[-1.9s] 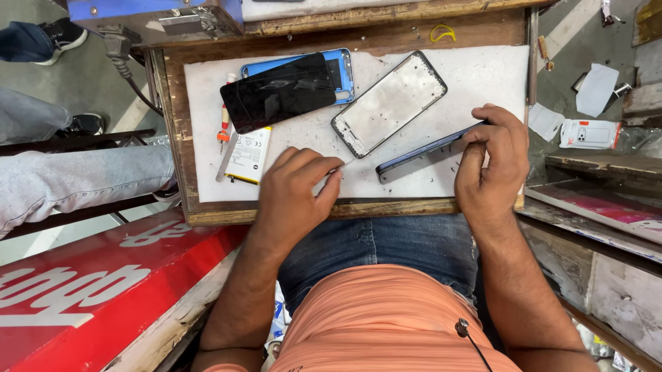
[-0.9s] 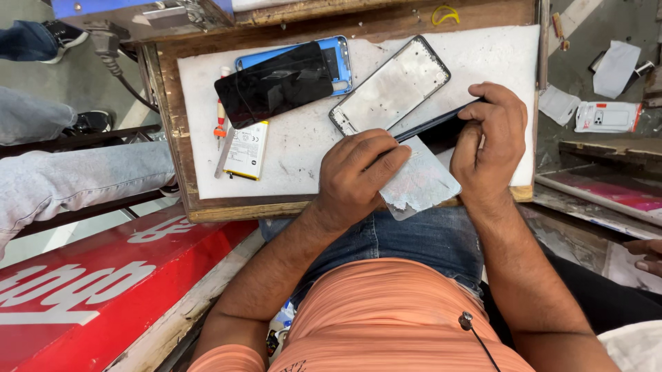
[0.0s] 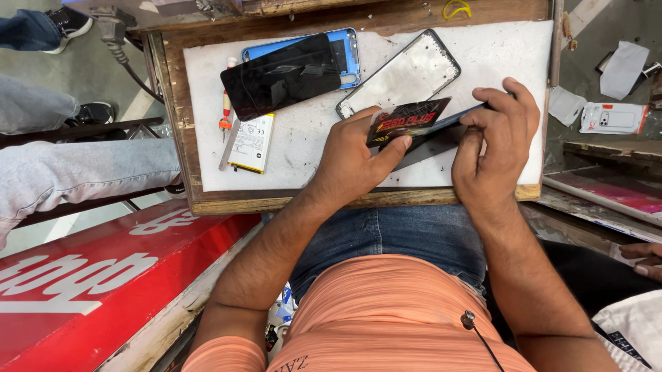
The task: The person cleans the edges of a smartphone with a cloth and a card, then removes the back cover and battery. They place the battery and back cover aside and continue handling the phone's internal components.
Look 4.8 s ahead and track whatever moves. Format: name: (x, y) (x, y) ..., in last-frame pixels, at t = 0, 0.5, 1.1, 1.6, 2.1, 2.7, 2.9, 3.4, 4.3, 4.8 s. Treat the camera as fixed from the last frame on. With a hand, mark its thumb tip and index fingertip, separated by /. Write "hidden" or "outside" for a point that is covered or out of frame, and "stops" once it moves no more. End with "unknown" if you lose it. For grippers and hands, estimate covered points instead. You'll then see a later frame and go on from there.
dark blue smartphone: (447, 128) (449, 129) (450, 122) (461, 141) (455, 129) (455, 128) (459, 131) (460, 132) (458, 135) (456, 136)
thin black printed card with pale back: (408, 121) (393, 113) (416, 177) (323, 139) (358, 129) (331, 147) (345, 138) (371, 174) (391, 171) (401, 198)
left hand: (409, 140)/(406, 131) (406, 140)/(409, 124) (408, 169)/(397, 151) (319, 154)/(313, 146) (340, 152)/(337, 140) (336, 147)/(330, 142) (346, 141)/(337, 133) (369, 178)/(370, 167) (386, 176)/(386, 160) (389, 188)/(385, 168)
right hand: (482, 128)/(468, 122) (476, 132)/(462, 129) (475, 128)/(461, 123) (484, 152)/(473, 148) (459, 133)/(448, 132) (443, 139)/(438, 129) (444, 147)/(439, 136) (445, 153)/(440, 142) (442, 158)/(436, 150) (439, 160)/(435, 148)

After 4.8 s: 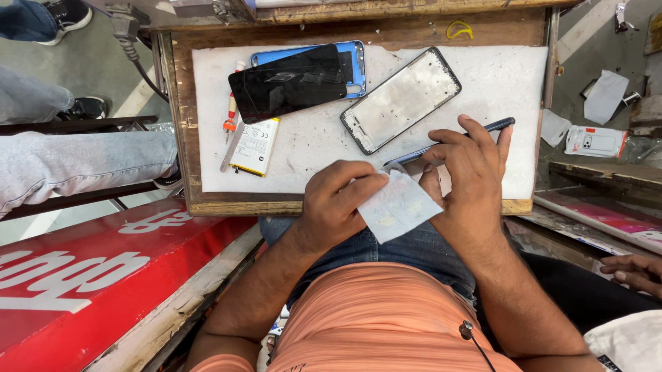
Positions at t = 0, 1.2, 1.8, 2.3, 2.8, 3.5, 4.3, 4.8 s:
thin black printed card with pale back: (398, 205) (415, 210) (416, 210) (411, 214) (418, 208) (424, 209) (434, 208) (435, 205)
left hand: (386, 195)/(385, 176) (390, 191)/(394, 183) (402, 183)/(404, 173) (403, 187)/(406, 177) (407, 184)/(409, 171) (412, 180)/(415, 171) (419, 176)/(419, 166) (417, 173)/(417, 162)
right hand: (431, 170)/(430, 159) (423, 166)/(428, 159) (426, 166)/(430, 161) (434, 167)/(430, 161) (428, 163)/(429, 160) (434, 166)/(431, 162) (455, 165)/(453, 161) (458, 169)/(453, 161)

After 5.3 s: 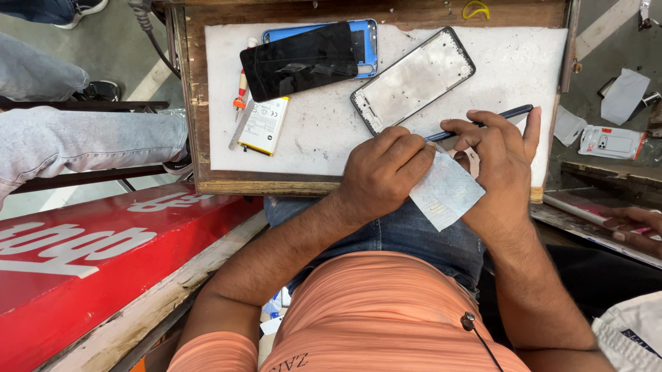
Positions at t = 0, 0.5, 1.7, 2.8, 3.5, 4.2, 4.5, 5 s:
dark blue smartphone: (465, 128) (464, 127) (460, 133) (453, 131) (453, 136) (460, 134) (458, 133) (453, 136)
thin black printed card with pale back: (445, 189) (444, 188) (443, 189) (438, 181) (431, 133) (413, 107) (380, 101) (387, 165)
left hand: (429, 155)/(428, 147) (421, 154)/(423, 146) (423, 153)/(423, 147) (417, 148)/(417, 139) (415, 146)/(414, 136) (419, 132)/(406, 127) (402, 121)/(402, 108) (408, 179)/(410, 167)
right hand: (459, 154)/(458, 147) (463, 153)/(461, 146) (443, 158)/(451, 123) (440, 156)/(448, 119) (446, 160)/(448, 116) (441, 160)/(446, 123) (439, 160)/(445, 121) (454, 147)/(471, 125)

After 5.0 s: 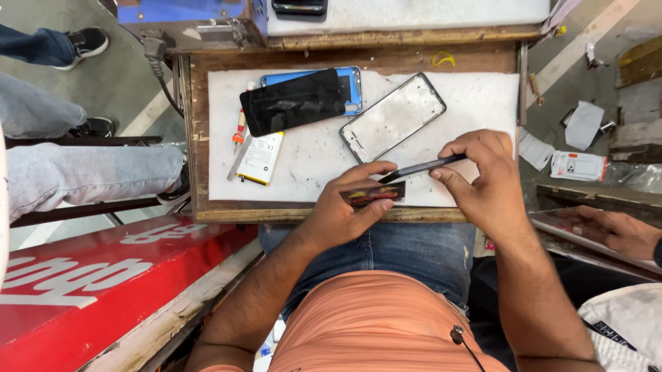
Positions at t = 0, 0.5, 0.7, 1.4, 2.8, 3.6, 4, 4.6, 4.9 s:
dark blue smartphone: (429, 166) (397, 170) (411, 165) (418, 158) (406, 167) (407, 172) (411, 164) (390, 168) (399, 164)
thin black printed card with pale back: (372, 193) (384, 186) (378, 193) (406, 185) (403, 208) (410, 217) (412, 207) (362, 188) (345, 174)
left hand: (392, 206)/(394, 195) (396, 189)/(393, 174) (395, 183)/(405, 156) (407, 178)/(421, 151) (408, 202)/(411, 167) (417, 213)/(418, 176) (414, 206)/(419, 166) (371, 185)/(376, 159) (350, 177)/(358, 157)
right hand: (431, 176)/(444, 157) (422, 180)/(422, 161) (433, 170)/(427, 153) (443, 155)/(436, 140) unknown

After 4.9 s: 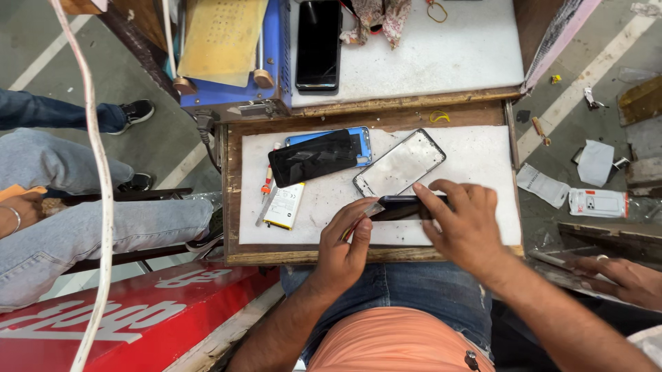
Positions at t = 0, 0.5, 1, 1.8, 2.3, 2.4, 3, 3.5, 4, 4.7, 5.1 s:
dark blue smartphone: (414, 208) (427, 205) (430, 202) (427, 203) (433, 201) (436, 202) (428, 211) (450, 203) (454, 202) (448, 197) (440, 198)
thin black printed card with pale back: (364, 218) (379, 201) (400, 202) (349, 216) (408, 221) (409, 221) (432, 222) (425, 197) (399, 197) (408, 216) (430, 202)
left hand: (369, 220)/(375, 203) (375, 210)/(377, 198) (392, 209)/(396, 188) (361, 211)/(354, 202) (401, 220)/(398, 210) (403, 222)/(400, 213) (419, 227)/(418, 218) (398, 200)/(398, 187) (398, 207)/(380, 194) (420, 223)/(401, 204) (438, 203)/(432, 190)
right hand: (426, 221)/(417, 187) (427, 216)/(435, 194) (428, 210)/(435, 193) (442, 208)/(444, 191) (456, 206)/(467, 183) (456, 209)/(469, 182) (444, 224)/(441, 203) (490, 198)/(471, 178) (455, 203)/(476, 182) (408, 208)/(473, 190) (414, 207)/(462, 197)

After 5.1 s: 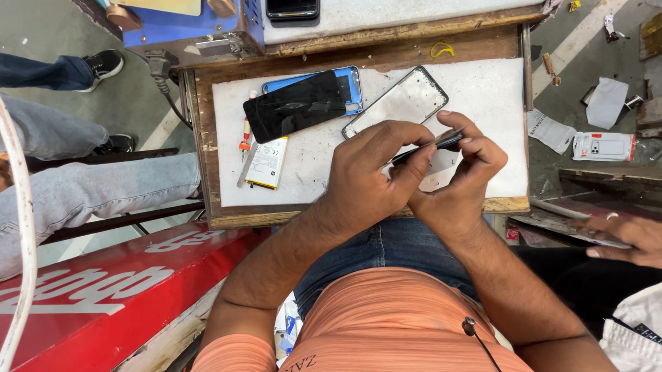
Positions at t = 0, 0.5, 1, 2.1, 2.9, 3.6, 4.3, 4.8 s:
dark blue smartphone: (434, 147) (420, 150) (419, 159) (447, 154) (447, 154) (448, 146) (421, 146) outside
thin black printed card with pale back: (422, 151) (412, 142) (364, 150) (388, 143) (334, 125) (324, 134) stops
left hand: (432, 152)/(425, 137) (415, 156)/(420, 134) (388, 169)/(390, 153) (396, 154)/(395, 148) (347, 140)/(336, 118) (405, 168)/(400, 130) (387, 151)/(394, 132) outside
right hand: (406, 157)/(459, 144) (390, 169)/(447, 144) (397, 174)/(452, 138) (457, 159)/(462, 141) (455, 162)/(443, 139) (485, 151)/(477, 124) (503, 131)/(489, 101) (463, 134)/(458, 118)

